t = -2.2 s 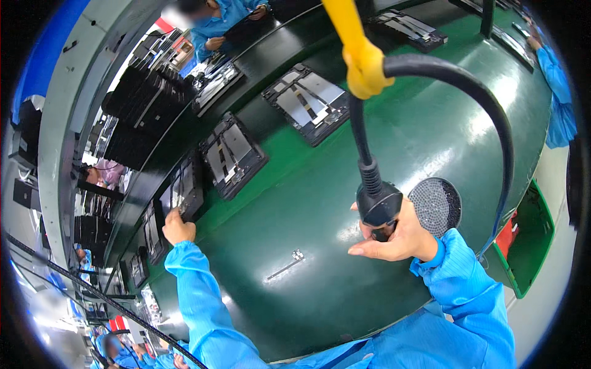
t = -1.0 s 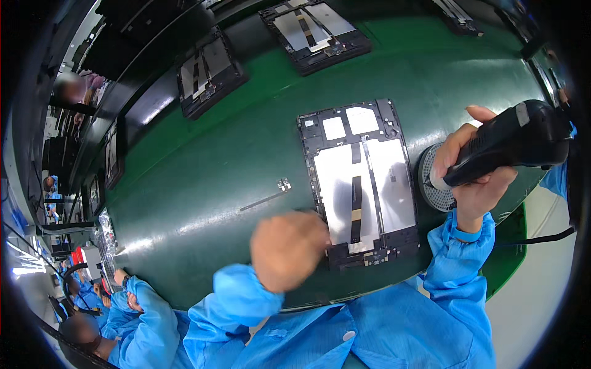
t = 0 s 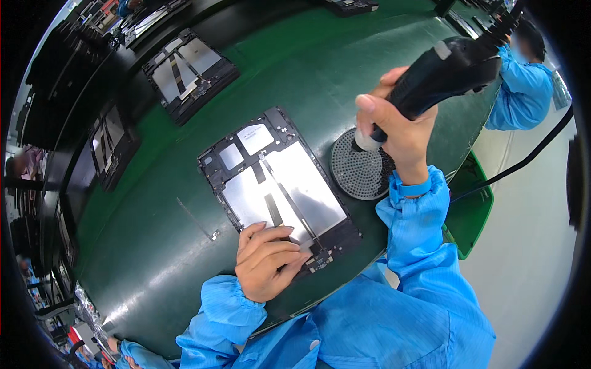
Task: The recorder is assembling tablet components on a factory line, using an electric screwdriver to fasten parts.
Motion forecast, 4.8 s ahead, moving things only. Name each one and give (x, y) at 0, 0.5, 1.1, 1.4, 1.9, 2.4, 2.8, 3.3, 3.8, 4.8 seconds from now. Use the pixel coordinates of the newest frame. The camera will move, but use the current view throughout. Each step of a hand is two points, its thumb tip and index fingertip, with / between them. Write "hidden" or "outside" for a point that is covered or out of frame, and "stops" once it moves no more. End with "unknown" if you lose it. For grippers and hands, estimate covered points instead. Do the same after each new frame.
black electric screwdriver: (432, 83) (417, 70) (429, 69) (436, 68) (435, 69) (404, 98) (362, 84) (361, 73) (351, 73) (432, 61)
bunch of small metal parts: (215, 234) (215, 234) (215, 234) (215, 234) (215, 234) hidden hidden hidden hidden (243, 214)
left hand: (301, 257)/(295, 256) (324, 257)/(318, 252) (339, 252)/(334, 247) (304, 241)/(303, 239) (262, 230)/(257, 228) (268, 177)/(262, 174) (278, 166)/(272, 166) (290, 158)/(284, 164) (294, 156)/(291, 159) (287, 185)/(286, 176)
right hand: (359, 101)/(377, 79) (353, 94)/(370, 71) (369, 91)/(385, 69) (375, 90)/(390, 68) (380, 88)/(390, 73) (364, 109)/(377, 80) (310, 124)/(317, 92) (304, 120)/(311, 84) (298, 121)/(304, 90) (396, 73)/(401, 60)

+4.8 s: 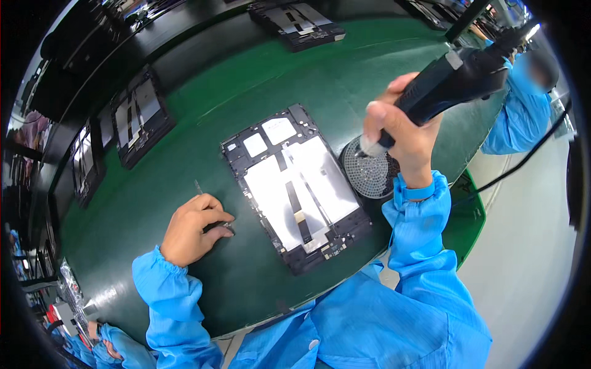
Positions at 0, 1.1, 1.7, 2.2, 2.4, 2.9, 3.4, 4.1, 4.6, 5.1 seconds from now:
black electric screwdriver: (439, 90) (404, 84) (295, 85) (226, 92) (225, 94) (239, 99) (323, 81) (373, 114) (396, 117) (402, 111)
open tablet assembly: (295, 187) (295, 187) (295, 187) (295, 187) (295, 187) (295, 187) (294, 161) (154, 96) stops
open tablet assembly: (140, 115) (140, 115) (140, 115) (140, 115) (140, 115) (140, 115) (140, 115) (140, 115) (140, 115) (97, 130)
bunch of small metal parts: (227, 224) (210, 224) hidden hidden hidden hidden hidden hidden hidden hidden
left hand: (228, 230)/(227, 221) (220, 230)/(209, 221) (224, 219)/(220, 216) (168, 225)/(162, 225) (179, 226)/(172, 224) (273, 264)/(277, 246) (324, 239)/(317, 223) (199, 150)/(189, 140) (134, 169)/(125, 168) (137, 167)/(125, 159)
right hand: (365, 110)/(381, 86) (349, 106)/(365, 91) (216, 167)/(218, 117) (184, 172)/(179, 143) (186, 172)/(182, 143) (195, 176)/(189, 148) (376, 94)/(273, 58) (407, 118)/(328, 107) (427, 119)/(352, 112) (429, 122)/(355, 117)

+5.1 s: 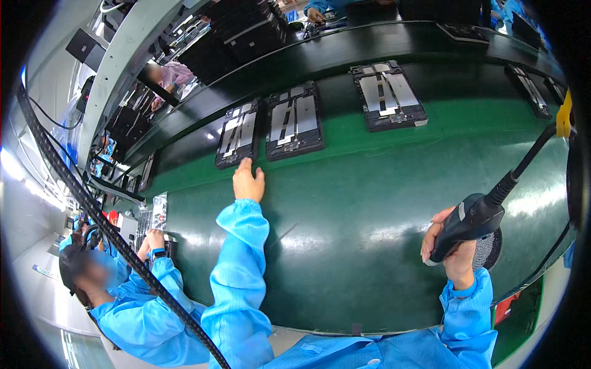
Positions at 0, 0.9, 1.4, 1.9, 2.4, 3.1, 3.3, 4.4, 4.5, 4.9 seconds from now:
black electric screwdriver: (464, 226) (494, 221) (555, 197) (551, 180) (550, 176) (555, 205) (540, 185) (509, 181) (509, 184) (557, 175)
open tablet assembly: (238, 134) (241, 140) (451, 228) (481, 229) stops
left hand: (257, 170)/(249, 159) (197, 167)/(194, 157) (409, 310)/(432, 275) (441, 279)/(452, 275) (442, 268)/(449, 262) (439, 218)/(436, 215) (443, 216)/(439, 212) (449, 215)/(446, 214) (450, 215)/(448, 215) (442, 217)/(434, 217)
right hand: (475, 244)/(433, 216) (503, 238)/(463, 208) (565, 211)/(534, 178) (558, 189)/(533, 166) (557, 189)/(530, 163) unknown

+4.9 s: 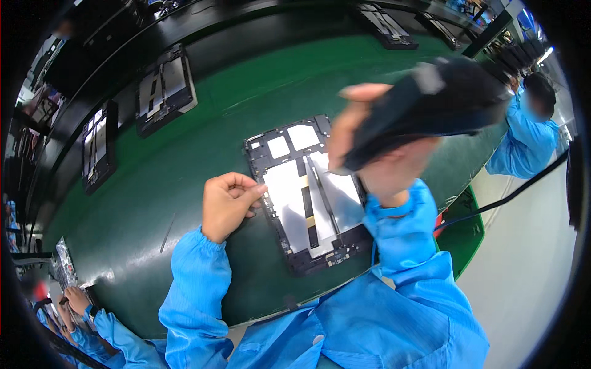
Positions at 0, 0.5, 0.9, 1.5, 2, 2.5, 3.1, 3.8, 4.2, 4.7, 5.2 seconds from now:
black electric screwdriver: (420, 111) (437, 109) (434, 107) (361, 83) (333, 82) (337, 80) (341, 81) (338, 83) (400, 107) (387, 126) (354, 95)
open tablet assembly: (309, 194) (309, 194) (309, 194) (309, 194) (309, 194) (309, 194) (309, 194) (309, 194) (303, 87) (323, 31) (323, 31)
left hand: (264, 188)/(256, 189) (261, 189)/(253, 191) (254, 187)/(251, 189) (284, 188)/(285, 188) (290, 185)/(291, 184) (293, 182)/(294, 182) (298, 181)/(299, 178) (338, 250)/(339, 234) (296, 148)/(297, 127) (202, 201)/(199, 171) (239, 202)/(243, 193)
right hand: (450, 145)/(339, 94) (457, 122)/(406, 93) (452, 124)/(398, 94) (416, 100)/(296, 82) (361, 99)/(276, 96) (363, 95)/(283, 94) (369, 94)/(290, 95) (359, 95)/(289, 104) (426, 115)/(361, 101) (406, 132)/(354, 124) (370, 111)/(350, 106)

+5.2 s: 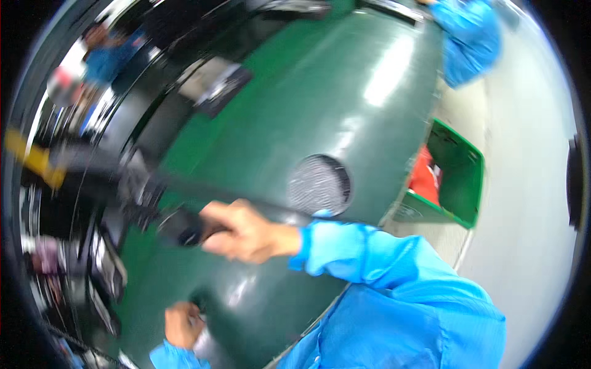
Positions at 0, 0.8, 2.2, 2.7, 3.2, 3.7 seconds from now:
black electric screwdriver: (189, 228) (227, 191) (236, 177) (302, 216) (376, 154) (320, 144)
open tablet assembly with a pale corner: (102, 309) (102, 309) (105, 227) (318, 61) (392, 66) (404, 61)
left hand: (199, 320)/(196, 314) (214, 288)/(205, 282) (96, 264)/(101, 259) (281, 98)/(289, 100) (400, 118)/(392, 124) unknown
right hand: (206, 245)/(201, 230) (231, 215)/(225, 201) (250, 196)/(237, 183) (324, 277)/(283, 251) (385, 212)/(359, 178) (327, 182)/(314, 160)

